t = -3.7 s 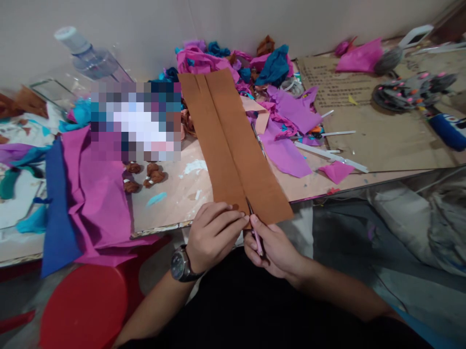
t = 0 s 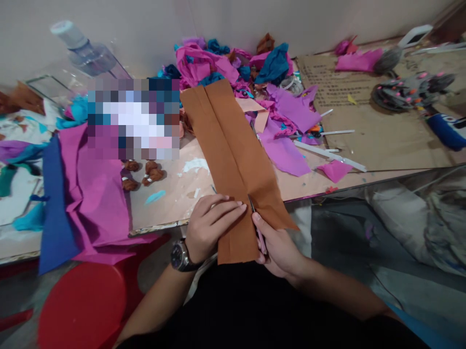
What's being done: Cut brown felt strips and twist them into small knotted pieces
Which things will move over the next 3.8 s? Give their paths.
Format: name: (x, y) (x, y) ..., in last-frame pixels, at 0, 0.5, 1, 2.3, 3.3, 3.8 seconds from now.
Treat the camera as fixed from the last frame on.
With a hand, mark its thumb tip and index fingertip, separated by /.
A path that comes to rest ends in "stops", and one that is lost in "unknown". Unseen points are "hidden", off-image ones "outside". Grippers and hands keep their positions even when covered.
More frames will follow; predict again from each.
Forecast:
brown felt strip: (235, 167) (237, 170) (238, 177) (240, 182) (241, 187) (241, 187)
left hand: (232, 218)/(244, 207) (235, 221)/(247, 210) (236, 226)/(248, 215) (232, 214)/(247, 204) (238, 223)/(252, 213) (238, 224)/(253, 213)
right hand: (253, 213)/(252, 231) (254, 214)/(251, 233) (253, 211)/(243, 220) unknown

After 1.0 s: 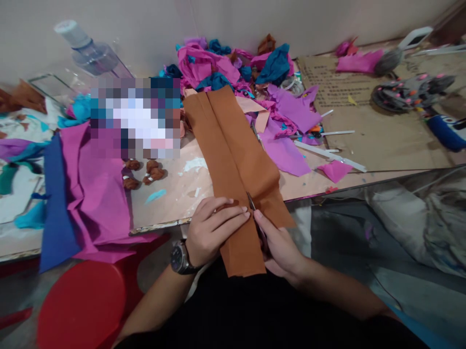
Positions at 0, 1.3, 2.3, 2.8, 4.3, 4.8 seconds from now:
brown felt strip: (238, 176) (241, 181) (241, 186) (241, 186) (243, 189) (243, 190)
left hand: (236, 224)/(248, 214) (233, 213)/(247, 203) (238, 222)/(253, 212) stops

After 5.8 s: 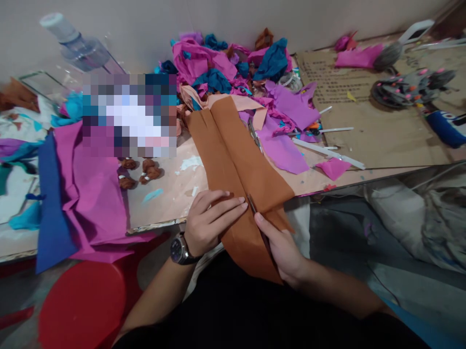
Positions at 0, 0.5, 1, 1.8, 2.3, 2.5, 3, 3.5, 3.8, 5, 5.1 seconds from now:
left hand: (231, 214)/(247, 205) (235, 219)/(251, 209) (235, 217)/(249, 207) (235, 220)/(250, 211) (236, 222)/(252, 213) (234, 220)/(250, 210) (232, 216)/(250, 206) (234, 224)/(252, 212) stops

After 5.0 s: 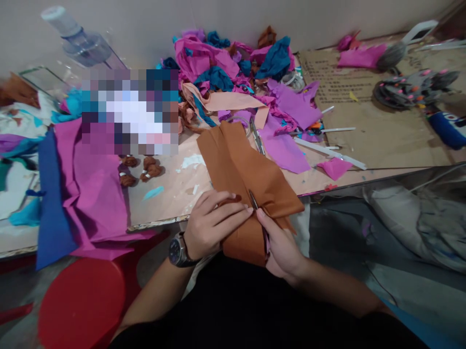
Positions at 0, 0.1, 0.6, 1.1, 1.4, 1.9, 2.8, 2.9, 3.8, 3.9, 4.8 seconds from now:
pink-handled scissors: (261, 219) (261, 219) (263, 220) (262, 221) (261, 222) (260, 236) (256, 248) (256, 248) (251, 248) (251, 243) (253, 230)
left hand: (236, 222)/(252, 210) (237, 224)/(254, 212) (236, 219)/(252, 206) (237, 218)/(254, 210) (235, 216)/(253, 207) (228, 210)/(245, 201) (225, 211)/(241, 201) (225, 209)/(242, 199) (224, 212)/(239, 203) (224, 212)/(240, 203) (228, 216)/(246, 206)
right hand: (257, 209)/(245, 204) (257, 208)/(245, 202) (260, 209)/(246, 214) (257, 209)/(245, 204) (256, 210)/(247, 201) (253, 245)/(255, 248) (251, 229)/(240, 227) (253, 226)/(241, 225) (251, 242)/(241, 243) (252, 237)/(238, 237) (251, 218)/(238, 222)

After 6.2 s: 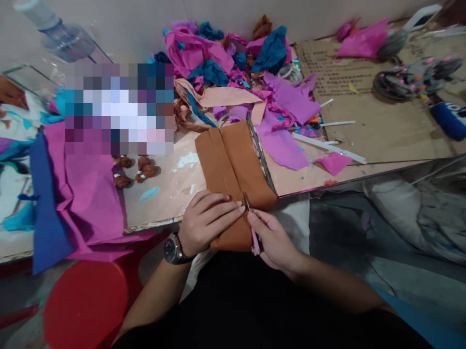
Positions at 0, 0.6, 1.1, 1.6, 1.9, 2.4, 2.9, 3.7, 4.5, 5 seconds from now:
brown felt strip: (238, 189) (238, 189) (237, 190) (238, 190) (238, 189) (238, 188) (238, 188) (239, 192) (240, 189) (240, 173)
pink-handled scissors: (252, 223) (252, 223) (252, 224) (252, 223) (253, 223) (253, 227) (253, 227) (254, 229) (255, 222) (252, 197)
left hand: (230, 219)/(245, 209) (228, 218)/(244, 209) (229, 218)/(245, 208) (227, 218)/(243, 208) (227, 218)/(244, 207) (226, 216)/(243, 206) (227, 217)/(244, 207) (228, 222)/(246, 210) (226, 211)/(243, 201) (223, 189)/(241, 180)

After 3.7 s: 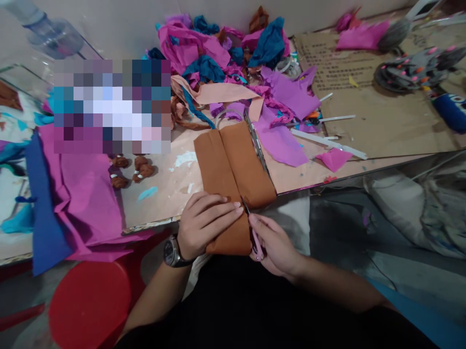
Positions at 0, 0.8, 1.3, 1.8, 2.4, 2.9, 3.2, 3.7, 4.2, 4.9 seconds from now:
brown felt strip: (237, 190) (237, 187) (237, 171) (231, 171) (235, 188) (239, 181) stops
pink-handled scissors: (253, 228) (254, 221) (250, 195) (246, 195) (249, 210) (251, 207) (250, 207) (249, 205) (249, 205) (252, 210)
left hand: (226, 220)/(243, 209) (224, 210)/(241, 199) (220, 187)/(239, 178) (219, 185)/(232, 173) (226, 203)/(237, 187) (225, 197)/(238, 186) (224, 199)/(238, 188) (224, 200)/(238, 189) (223, 199)/(240, 189) (222, 192)/(237, 181)
right hand: (250, 215)/(245, 230) (250, 210)/(243, 218) (246, 186)/(245, 199) (243, 184)/(243, 198) (248, 198)/(246, 209) (249, 195)/(247, 206) (249, 195)/(246, 207) (247, 194)/(244, 206) (245, 194)/(242, 204) (249, 198)/(245, 208)

